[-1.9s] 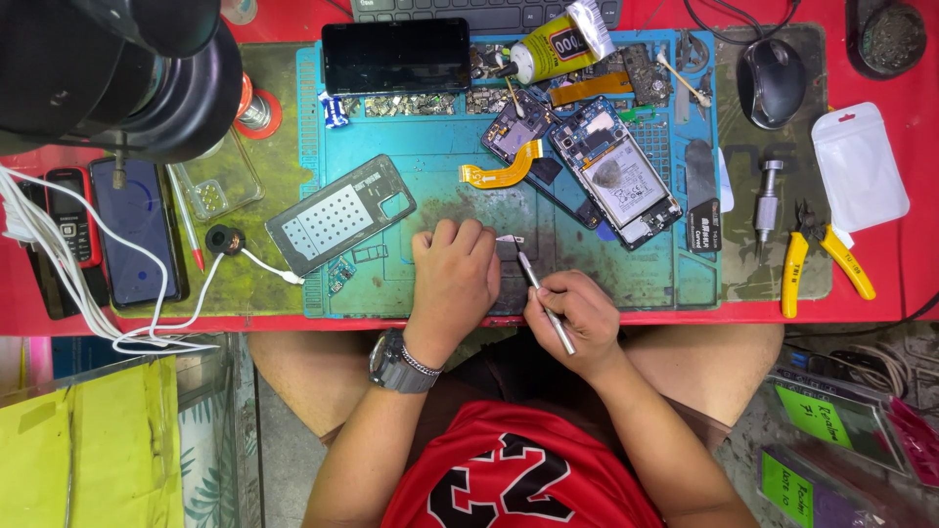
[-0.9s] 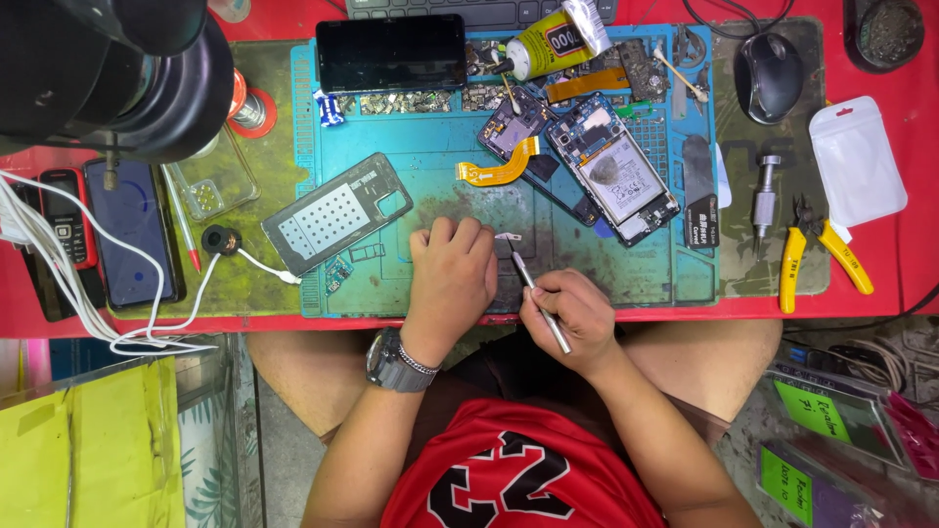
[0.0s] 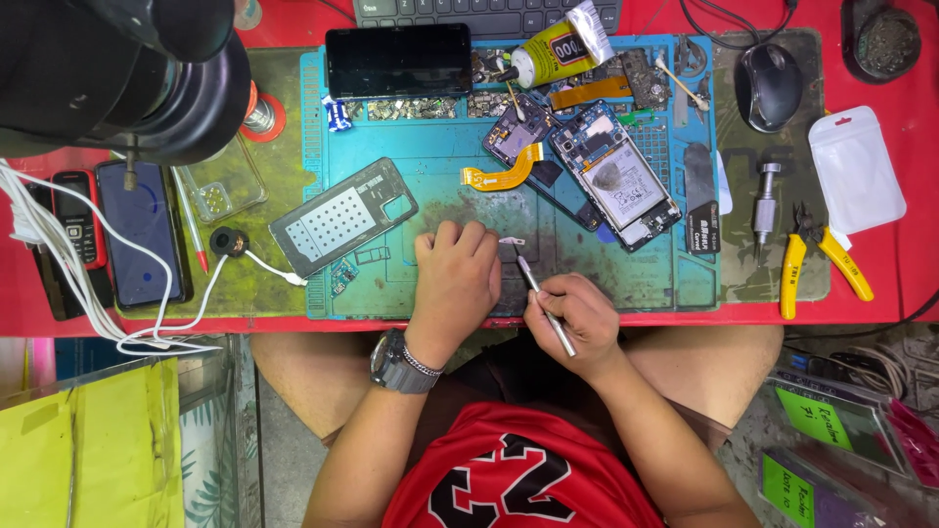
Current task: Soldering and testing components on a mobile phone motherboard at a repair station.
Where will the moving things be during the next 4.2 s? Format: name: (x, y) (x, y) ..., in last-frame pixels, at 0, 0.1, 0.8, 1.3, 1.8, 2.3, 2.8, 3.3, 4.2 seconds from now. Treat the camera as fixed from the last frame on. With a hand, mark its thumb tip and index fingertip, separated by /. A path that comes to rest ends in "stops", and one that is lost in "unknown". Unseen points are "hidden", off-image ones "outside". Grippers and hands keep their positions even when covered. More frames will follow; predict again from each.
silver precision knife: (546, 302) (546, 303) (544, 301) (549, 304) (750, 223) (729, 227) stops
blue-handled soldering iron: hidden hidden hidden hidden outside outside outside (851, 124) (600, 310)
right hand: (534, 290)/(538, 305) (534, 289)/(539, 304) (532, 289)/(537, 302) (535, 291)/(539, 302) (716, 241)/(730, 229) (678, 224)/(693, 209) outside (929, 153)/outside (621, 313)/(627, 299)

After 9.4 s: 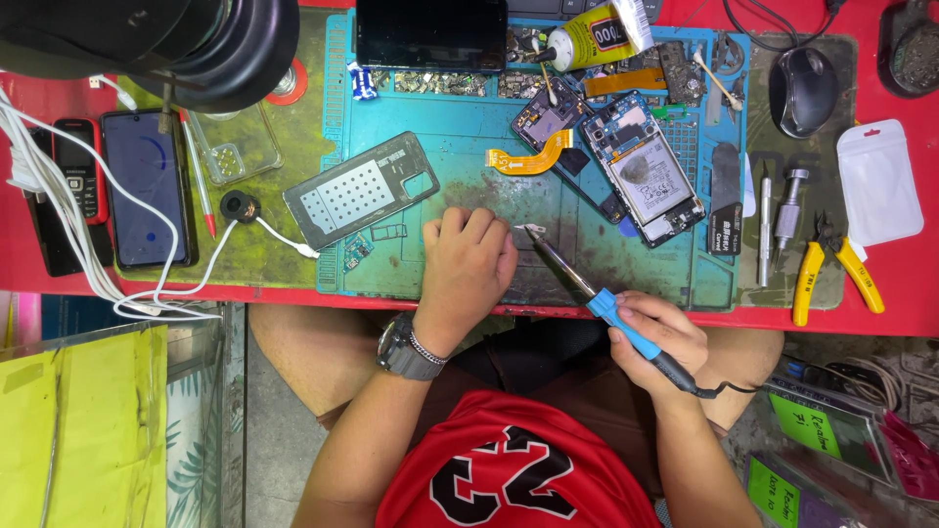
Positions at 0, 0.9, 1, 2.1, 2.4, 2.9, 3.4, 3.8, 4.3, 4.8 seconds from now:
blue-handled soldering iron: (609, 309) (613, 311) (613, 311) (610, 310) (625, 309) (671, 302) (616, 308) (612, 305) (614, 306) (640, 301)
right hand: (607, 327)/(618, 314) (608, 329)/(621, 316) (608, 329)/(619, 317) (607, 327)/(618, 318) (624, 323)/(637, 312) (670, 334)/(684, 318) (618, 322)/(622, 320) (617, 321)/(619, 318) (618, 321)/(622, 318) (629, 326)/(637, 310)

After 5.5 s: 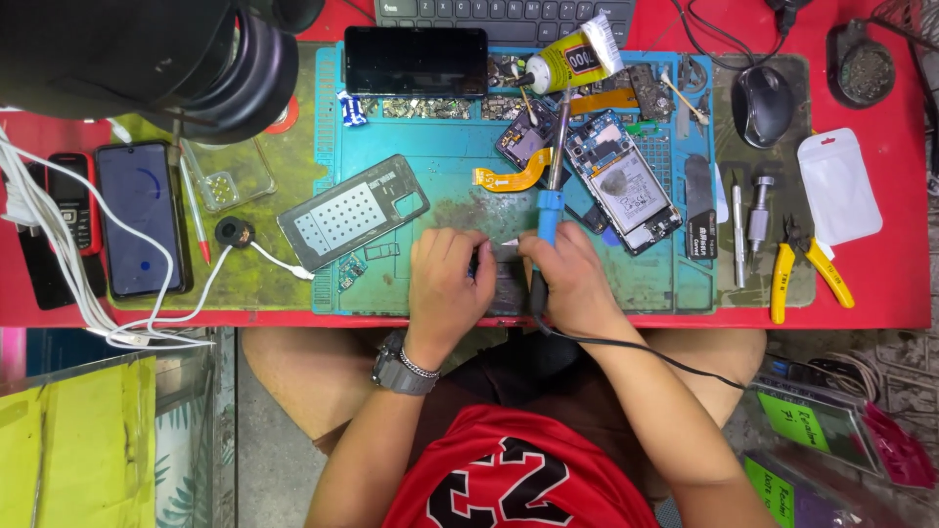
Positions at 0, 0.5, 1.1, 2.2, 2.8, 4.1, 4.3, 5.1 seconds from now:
blue-handled soldering iron: (550, 208) (534, 213) (771, 176) outside (718, 195) (653, 259) (621, 263) (686, 308)
opened phone with exposed battery: (622, 182) (622, 182) (622, 182) (622, 182) (622, 182) (570, 251) (549, 262) (547, 258)
right hand: (529, 247)/(524, 249) (527, 251)/(516, 251) (710, 207)/(710, 208) outside (643, 227)/(683, 204) (581, 300)/(624, 275) (558, 306)/(594, 278) (597, 324)/(650, 319)

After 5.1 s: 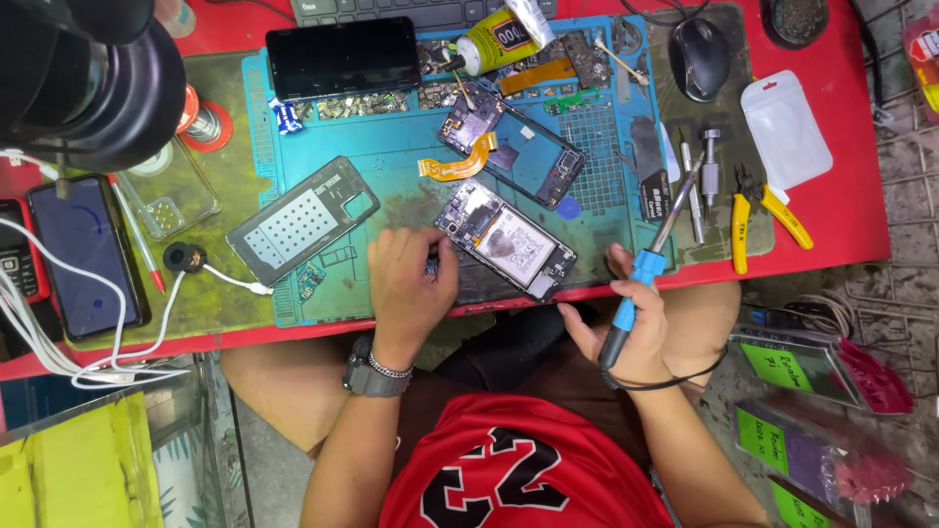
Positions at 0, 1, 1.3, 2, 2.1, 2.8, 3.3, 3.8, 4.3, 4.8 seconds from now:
blue-handled soldering iron: (646, 271) (645, 280) (662, 302) (608, 304) (597, 295) (596, 224) (605, 232) (687, 263) (729, 262) (702, 251)
opened phone with exposed battery: (506, 241) (506, 241) (506, 241) (506, 241) (506, 241) (506, 241) (506, 241) (520, 251) (501, 232) (481, 240)
small blue circuit board: (433, 264) (428, 271) (424, 271) (513, 306) (527, 312) (555, 281) (562, 282) (619, 311) (646, 313) (626, 305)
left hand: (445, 240)/(445, 240) (428, 287)/(425, 233) (431, 289)/(428, 231) (500, 316)/(474, 248) (523, 320)/(490, 251) (484, 294)/(496, 269) (494, 278)/(503, 247) (484, 267)/(533, 219) (500, 227)/(496, 217) (474, 235)/(469, 225)
right hand: (563, 299)/(612, 287) (575, 296)/(613, 289) (589, 317)/(631, 312) (540, 337)/(586, 320) (535, 333)/(579, 317) (562, 274)/(583, 246) (563, 282)/(582, 257) (638, 308)/(669, 287) (667, 305)/(714, 291) (645, 297)/(691, 280)

